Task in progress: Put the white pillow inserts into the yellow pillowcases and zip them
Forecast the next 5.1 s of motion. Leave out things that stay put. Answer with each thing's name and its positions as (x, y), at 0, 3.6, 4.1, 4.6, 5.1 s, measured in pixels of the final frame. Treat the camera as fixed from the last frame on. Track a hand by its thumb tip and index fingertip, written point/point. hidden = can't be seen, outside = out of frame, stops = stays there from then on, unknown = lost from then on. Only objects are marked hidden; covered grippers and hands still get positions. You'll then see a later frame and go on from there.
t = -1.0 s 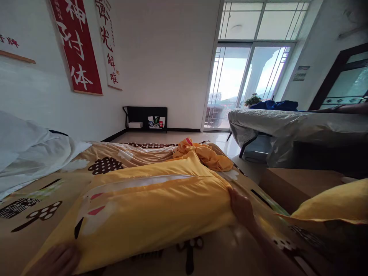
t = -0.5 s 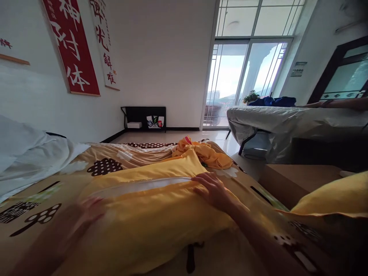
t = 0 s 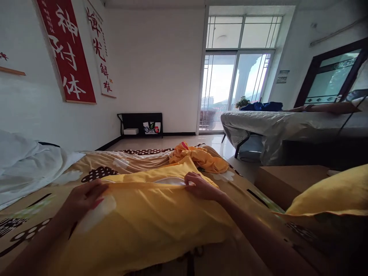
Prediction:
yellow pillowcase with white insert: (148, 211) (160, 213) (157, 214) (158, 212) (154, 213)
left hand: (104, 190)/(99, 197) (129, 196)/(141, 190) (126, 188)/(131, 189) (127, 210)/(125, 217) (127, 207)/(127, 211)
right hand: (186, 188)/(188, 188) (195, 166)/(194, 161) (188, 197)/(182, 188) (193, 204)/(189, 204) (186, 197)/(182, 199)

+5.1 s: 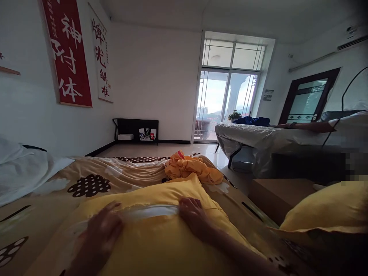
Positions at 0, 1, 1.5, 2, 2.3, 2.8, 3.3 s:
yellow pillowcase with white insert: (149, 230) (123, 229) (61, 169) (115, 222) (128, 229) (136, 243) (133, 247)
left hand: (121, 223)/(120, 228) (124, 134)/(110, 142) (209, 138)/(192, 142) (178, 207)/(169, 211) (158, 199)/(160, 182) (130, 199)/(132, 195) (130, 201)/(131, 204)
right hand: (183, 212)/(180, 214) (178, 207)/(171, 209) (101, 272)/(116, 218) (183, 225)/(178, 215) (197, 215)/(195, 209) (210, 236)/(206, 235) (203, 201)/(198, 191)

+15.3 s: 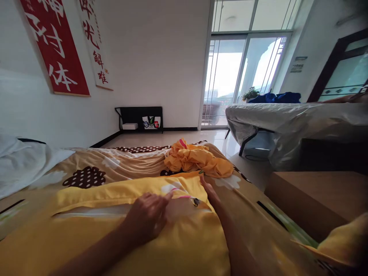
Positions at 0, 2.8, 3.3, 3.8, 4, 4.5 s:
yellow pillowcase with white insert: (124, 228) (120, 215) (110, 224) (103, 226) (106, 227) (83, 246)
left hand: (165, 213)/(174, 198) (84, 156)/(90, 165) (104, 174)/(103, 182) (138, 201)/(136, 200) (123, 202)/(121, 201) (94, 208)/(94, 212)
right hand: (196, 178)/(196, 186) (198, 205)/(195, 212) (190, 207)/(191, 213) (195, 202)/(196, 210) (200, 202)/(201, 209) (202, 214)/(202, 211)

